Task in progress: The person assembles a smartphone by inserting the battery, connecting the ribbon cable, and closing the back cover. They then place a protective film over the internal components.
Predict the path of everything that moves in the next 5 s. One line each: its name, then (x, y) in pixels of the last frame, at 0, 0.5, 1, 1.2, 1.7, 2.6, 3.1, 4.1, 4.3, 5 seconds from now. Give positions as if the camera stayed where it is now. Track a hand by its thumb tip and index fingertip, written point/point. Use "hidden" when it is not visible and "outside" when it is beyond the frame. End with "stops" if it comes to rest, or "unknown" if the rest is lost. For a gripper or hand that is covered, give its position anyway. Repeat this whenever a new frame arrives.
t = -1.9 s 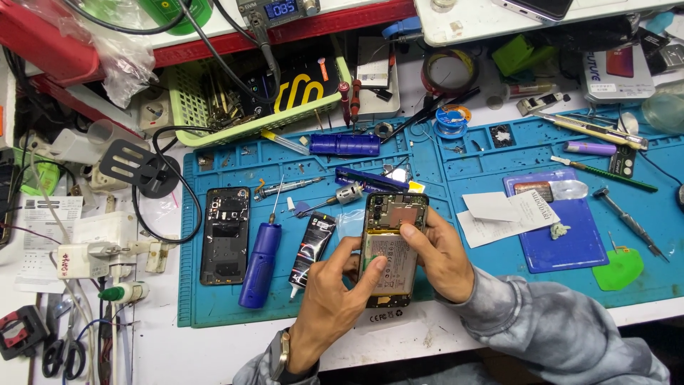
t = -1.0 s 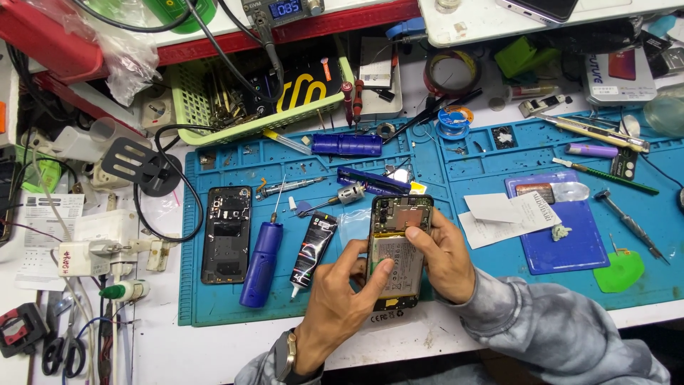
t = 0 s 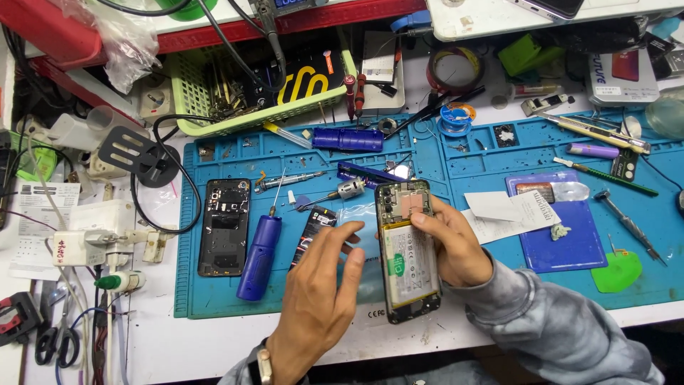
smartphone with exposed battery: (408, 251) (418, 291) (413, 292) (400, 283) (386, 264) (382, 271) (380, 269) (378, 269) stops
left hand: (358, 252)/(361, 225) (379, 270)/(387, 249) (379, 266)/(384, 255) (374, 257)/(384, 250) (361, 238)/(371, 229) (366, 245)/(373, 239) (366, 245)/(373, 240) (367, 242)/(374, 239) (367, 242)/(377, 239) (365, 240)/(376, 233)
right hand: (412, 215)/(395, 205) (402, 246)/(376, 242) (386, 262)/(357, 265) (371, 251)/(350, 257) (388, 248)/(377, 245) (392, 260)/(382, 257) (392, 260)/(380, 258) (391, 259)/(383, 257) stops

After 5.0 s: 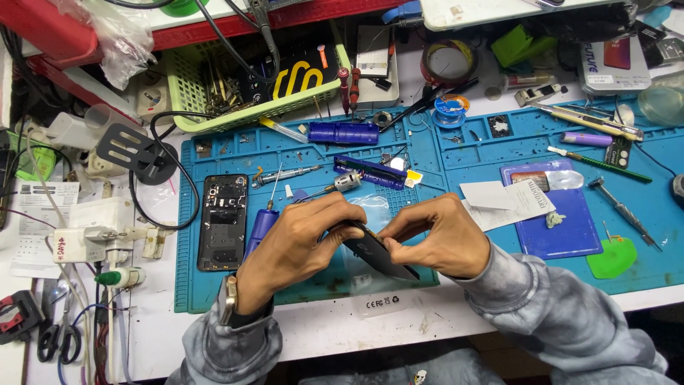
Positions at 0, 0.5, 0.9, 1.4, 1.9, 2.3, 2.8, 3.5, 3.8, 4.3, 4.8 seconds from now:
smartphone with exposed battery: (374, 251) (375, 248) (371, 245) (371, 244) (371, 244) (371, 245) (360, 241) (351, 240) stops
left hand: (361, 228)/(372, 221) (361, 224)/(372, 217) (359, 222)/(370, 216) (360, 221)/(370, 213) (358, 221)/(370, 212) (358, 221)/(370, 213) (350, 222)/(361, 208) (342, 208)/(343, 187) (346, 214)/(346, 188) (346, 212)/(347, 203) (345, 211)/(347, 204)
right hand: (388, 242)/(379, 241) (388, 238)/(380, 239) (385, 236)/(377, 236) (385, 237)/(376, 235) (384, 235)/(376, 235) (383, 237)/(374, 235) (387, 249)/(369, 229) (379, 277)/(353, 224) (376, 269)/(354, 232) (376, 268)/(356, 239) (374, 269)/(356, 245)

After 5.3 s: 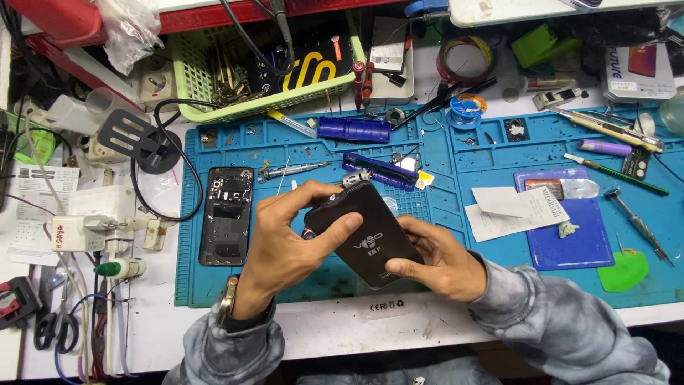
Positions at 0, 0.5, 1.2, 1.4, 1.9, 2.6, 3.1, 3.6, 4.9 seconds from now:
smartphone with exposed battery: (363, 235) (364, 235) (364, 238) (362, 243) (359, 247) (387, 200) (402, 190) (403, 192) (414, 184)
left hand: (355, 216)/(348, 201) (355, 215)/(353, 211) (357, 220)/(357, 214) (365, 225)/(354, 190) (359, 219)/(361, 213) (356, 221)/(364, 195) (392, 259)/(397, 240) (385, 257)/(394, 244) (399, 252)/(408, 239)
right hand: (386, 265)/(371, 234) (385, 263)/(373, 234) (386, 262)/(375, 237) (383, 269)/(369, 244) (383, 272)/(368, 248) (407, 231)/(385, 188) (428, 221)/(406, 181) (431, 223)/(404, 184) (433, 222)/(407, 180)

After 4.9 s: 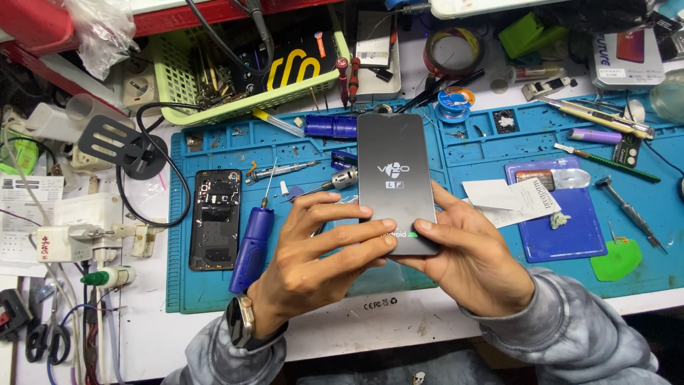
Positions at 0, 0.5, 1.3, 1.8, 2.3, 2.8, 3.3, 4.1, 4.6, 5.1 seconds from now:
smartphone with exposed battery: (397, 184) (387, 191) (390, 192) (390, 190) (390, 189) (391, 183) (397, 183) (400, 183) (362, 210) (353, 220)
left hand: (383, 254)/(392, 241) (390, 252)/(405, 251) (396, 254)/(406, 251) (396, 249)/(405, 256) (398, 253)/(405, 257) (400, 261)/(407, 265) (412, 275)/(410, 276) (394, 270)/(399, 247) (382, 300)/(398, 233) (331, 249)/(344, 181)
right hand: (417, 222)/(391, 180) (407, 228)/(380, 186) (406, 230)/(385, 183) (407, 233)/(385, 181) (414, 218)/(384, 181) (418, 224)/(388, 181) (419, 238)/(402, 174) (415, 251)/(403, 184) (397, 267)/(386, 198) (388, 267)/(364, 209)

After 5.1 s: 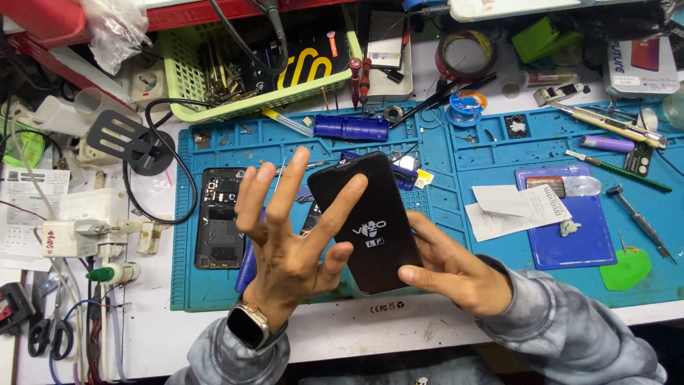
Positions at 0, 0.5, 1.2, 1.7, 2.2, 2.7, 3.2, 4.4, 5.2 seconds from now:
smartphone with exposed battery: (367, 222) (367, 222) (383, 192) (390, 176) (377, 185) (367, 182) (376, 191) (364, 183) (336, 177)
left hand: (348, 253)/(361, 184) (347, 248)/(365, 187) (374, 230)/(383, 200) (399, 241)/(383, 185) (378, 222)/(371, 185) (367, 216)/(360, 178) (369, 220)/(368, 185) (357, 212)/(355, 182) (330, 203)/(325, 175)
right hand: (402, 272)/(377, 212) (406, 273)/(395, 206) (402, 246)/(393, 182) (406, 268)/(408, 185) (379, 284)/(381, 190) (415, 196)/(412, 162) (397, 209)/(401, 192) (382, 250)/(394, 175) (389, 243)/(390, 200)

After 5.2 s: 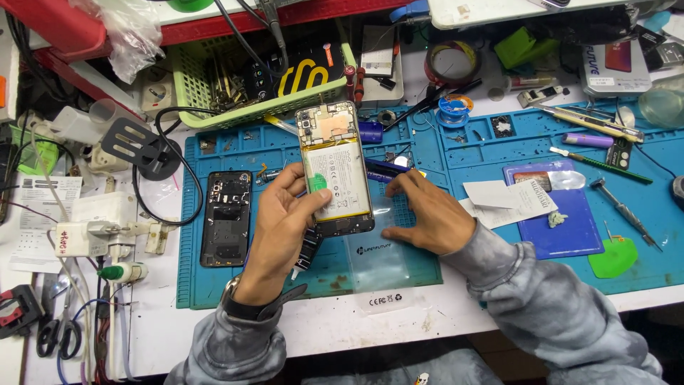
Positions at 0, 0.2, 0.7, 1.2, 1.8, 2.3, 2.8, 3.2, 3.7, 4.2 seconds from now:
smartphone with exposed battery: (335, 169) (328, 165) (317, 161) (313, 158) (300, 158) (279, 149) (274, 148) (298, 158) (343, 190) (372, 233)
clear plastic bag: (378, 257) (378, 262) (451, 222) (486, 195) (474, 182) stops
black glue tube: (307, 246) (307, 246) (307, 246) (307, 246) (304, 247) (314, 237) (397, 175) (427, 149) (427, 155) (432, 154)
left hand: (329, 192)/(324, 169) (323, 189)/(319, 166) (311, 185)/(306, 162) (306, 183)/(303, 159) (295, 179)/(289, 158) (274, 173)/(268, 147) (271, 171)/(264, 148) (296, 181)/(290, 159) (334, 203)/(331, 179) (365, 244)/(364, 221)
right hand: (386, 235)/(386, 195) (391, 221)/(387, 196) (470, 166)/(460, 161) (482, 160)/(487, 131) (334, 245)/(296, 234) (328, 248)/(307, 220) (396, 190)/(392, 162) (424, 165)/(429, 137) (423, 166)/(420, 142) (387, 233)/(389, 235)

